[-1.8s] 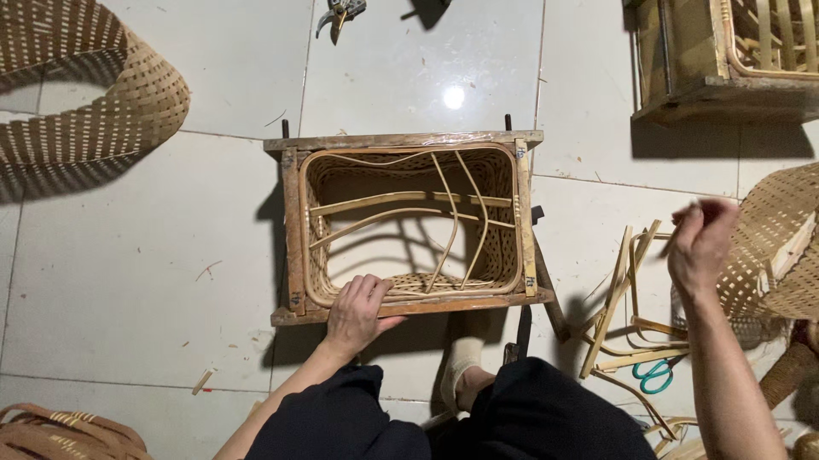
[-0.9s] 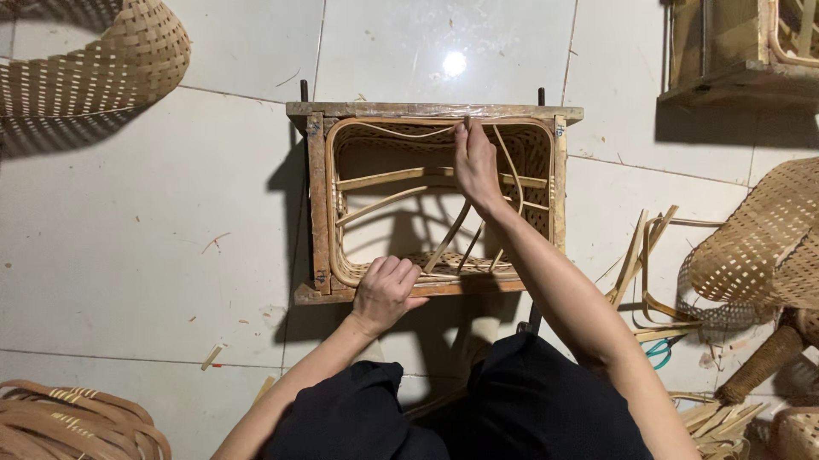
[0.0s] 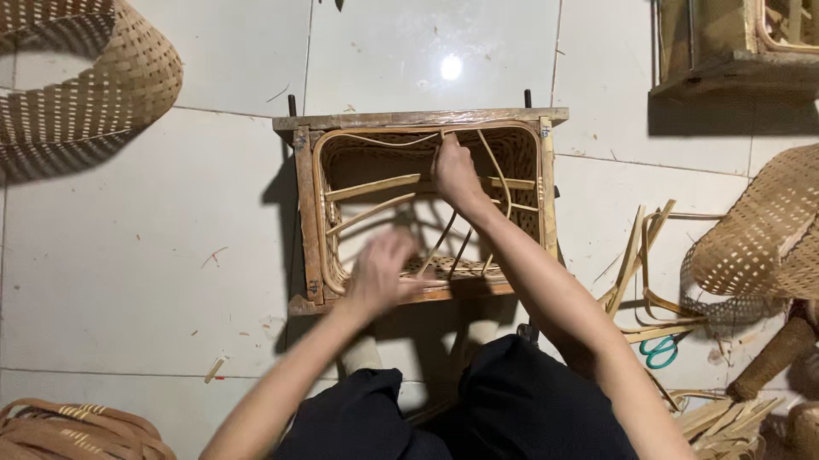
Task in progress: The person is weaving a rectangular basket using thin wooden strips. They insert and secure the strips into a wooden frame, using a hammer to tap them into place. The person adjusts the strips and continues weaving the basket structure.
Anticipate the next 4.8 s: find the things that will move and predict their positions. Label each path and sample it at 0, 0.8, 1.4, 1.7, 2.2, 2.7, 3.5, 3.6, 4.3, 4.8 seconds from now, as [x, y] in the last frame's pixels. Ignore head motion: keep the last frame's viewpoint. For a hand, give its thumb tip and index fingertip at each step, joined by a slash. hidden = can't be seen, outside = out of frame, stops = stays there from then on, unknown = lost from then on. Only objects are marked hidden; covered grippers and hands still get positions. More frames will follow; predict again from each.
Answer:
pair of long bamboo strips: [412, 187] [412, 187] [412, 187] [412, 187] [418, 189] [418, 188] [374, 208] [373, 162] [585, 232] [585, 232]
left hand: [431, 276]/[412, 246] [409, 135]/[413, 123] [413, 130]/[419, 122] [349, 194]/[307, 150] [327, 255]/[292, 217] [328, 246]/[289, 216] [324, 249]/[288, 215] [325, 248]/[283, 208] [423, 145]/[403, 114] [422, 149]/[407, 119]
right hand: [445, 144]/[443, 149] [438, 155]/[437, 151] [417, 164]/[429, 150] [400, 183]/[398, 161] [322, 251]/[338, 242] [316, 243]/[339, 235] [312, 181]/[315, 189] [399, 105]/[387, 123] [582, 132]/[600, 121] [330, 221]/[329, 215]

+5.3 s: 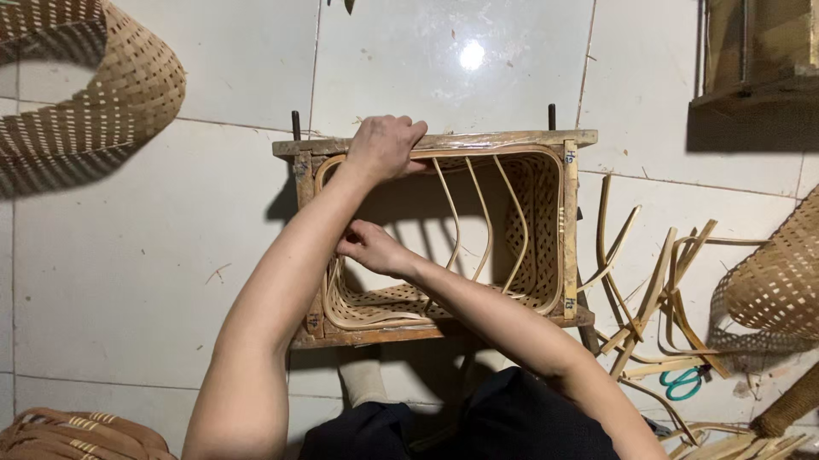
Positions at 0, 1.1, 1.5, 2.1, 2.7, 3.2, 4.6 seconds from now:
wooden frame with woven basket: [438, 238] [431, 230] [402, 217] [423, 211] [435, 224] [434, 228] [453, 215]
thin bent bamboo strip: [681, 319] [681, 319] [681, 319] [660, 322] [717, 391] hidden [446, 226]
left hand: [426, 169]/[413, 136] [397, 328]/[397, 296] [373, 312]/[369, 285] [405, 294]/[400, 267] [415, 305]/[410, 279] [414, 305]/[410, 280] [433, 325]/[415, 301]
right hand: [334, 245]/[334, 239] [423, 315]/[412, 301] [576, 316]/[568, 307] [666, 359]/[665, 363] [808, 457]/[813, 450] [571, 152]/[554, 124] [433, 144]/[430, 146]

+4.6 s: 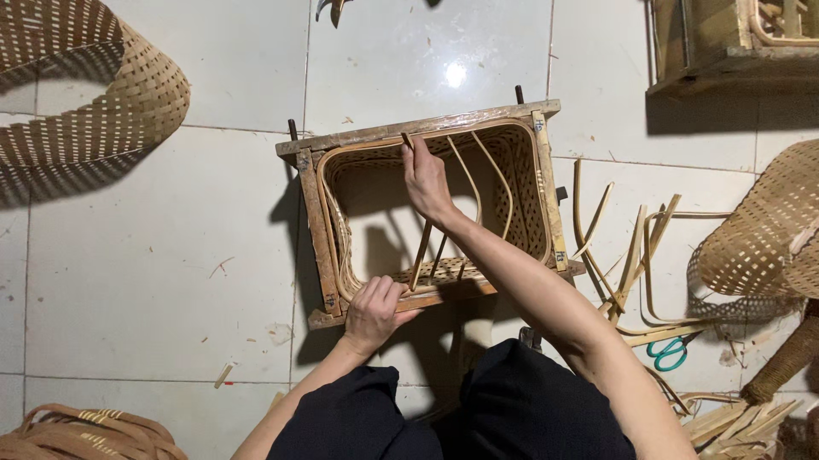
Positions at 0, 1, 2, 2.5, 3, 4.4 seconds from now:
wooden frame with woven basket: [429, 211] [419, 214] [423, 211] [427, 209] [428, 210] [423, 235]
left hand: [418, 315]/[399, 292] [375, 153]/[373, 147] [367, 159]/[374, 147] [369, 153]/[372, 146] [364, 152]/[366, 144] [353, 247]/[299, 220]
right hand: [406, 148]/[404, 151] [406, 164]/[407, 168] [400, 162]/[401, 158] [393, 159]/[397, 159] [394, 171]/[396, 166] [471, 215]/[456, 193]

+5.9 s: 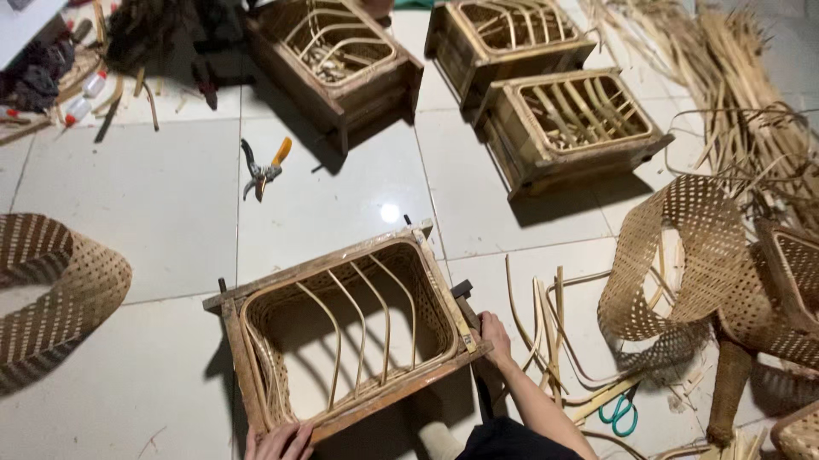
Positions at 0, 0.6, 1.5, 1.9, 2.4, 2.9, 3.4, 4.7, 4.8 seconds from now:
wooden frame with woven basket: [348, 332] [346, 319] [354, 313] [355, 309] [350, 307] [345, 295] [351, 298] [359, 317] [359, 315]
hammer with wooden handle: [471, 317] [506, 299] [383, 399] [390, 381] [387, 377] [365, 373] [334, 403] [470, 257] [466, 263]
left hand: [314, 444]/[313, 417] [303, 431]/[302, 403] [308, 426]/[304, 404] [304, 423]/[303, 399] [300, 419]/[299, 398] [285, 417]/[292, 392] [295, 416]/[290, 392] [284, 348]/[227, 327] [279, 350]/[225, 329]
right hand: [468, 327]/[477, 313] [496, 308]/[500, 305] [399, 402]/[393, 379] [405, 389]/[407, 364] [404, 383]/[403, 356] [411, 378]/[372, 358] [398, 382]/[338, 383] [479, 276]/[486, 258] [477, 281]/[485, 263]

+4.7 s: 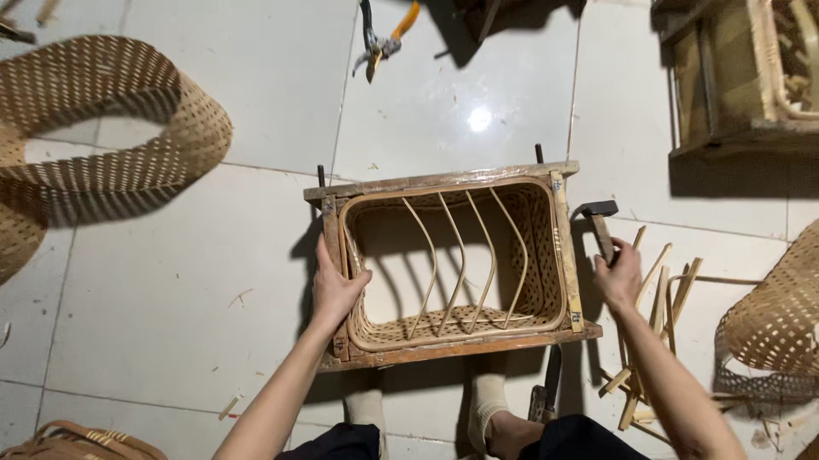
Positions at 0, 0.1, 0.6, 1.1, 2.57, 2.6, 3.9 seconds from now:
wooden frame with woven basket: [450, 266] [451, 264] [451, 273] [453, 286] [446, 274] [445, 275] [471, 236]
hammer with wooden handle: [604, 243] [593, 245] [590, 276] [590, 276] [495, 225] [500, 226] [627, 297]
left hand: [369, 275]/[318, 234] [363, 275]/[316, 235] [333, 267]/[312, 244] [314, 295]/[313, 273] [383, 198]/[423, 196] [384, 198]/[424, 195] [285, 270]/[290, 247]
right hand: [596, 260]/[613, 242] [587, 263]/[606, 246] [566, 251]/[571, 242] [558, 268]/[565, 250] [509, 244]/[496, 205] [510, 242]/[500, 205] [622, 279]/[626, 259]

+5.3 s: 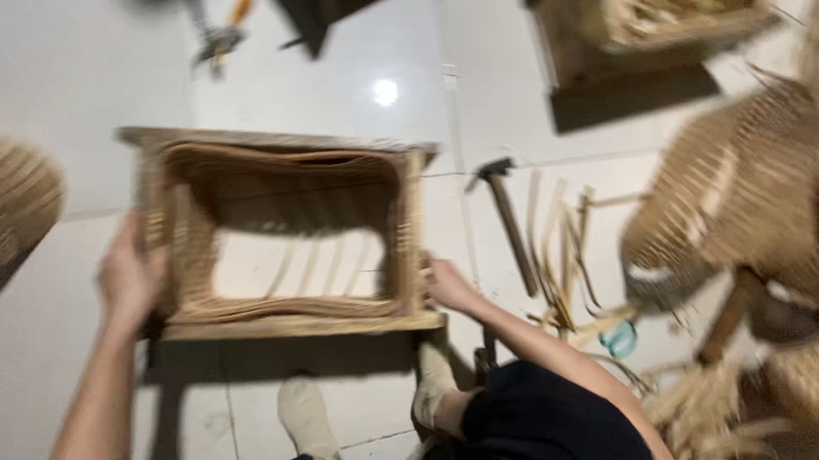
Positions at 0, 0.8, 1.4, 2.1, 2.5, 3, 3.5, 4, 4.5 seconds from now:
wooden frame with woven basket: [288, 236] [317, 273] [329, 260] [306, 273] [305, 269] [306, 265] [306, 271] stops
hammer with wooden handle: [509, 227] [509, 227] [509, 227] [475, 221] [478, 224] [198, 333] [190, 299] [216, 304] [257, 302]
left hand: [163, 248]/[136, 212] [261, 202]/[260, 169] [398, 260]/[386, 241] [218, 189]/[187, 161] [219, 181]/[189, 149] [218, 175]/[189, 150] [227, 181]/[195, 155] [228, 184]/[192, 156] [218, 174]/[201, 155]
right hand: [417, 280]/[418, 253] [549, 304]/[561, 287] [530, 316]/[546, 301] [492, 236]/[503, 220] [505, 215]/[512, 225] [317, 310]/[330, 299] [303, 295]/[307, 306] [308, 292]/[313, 302] [434, 298]/[436, 281]

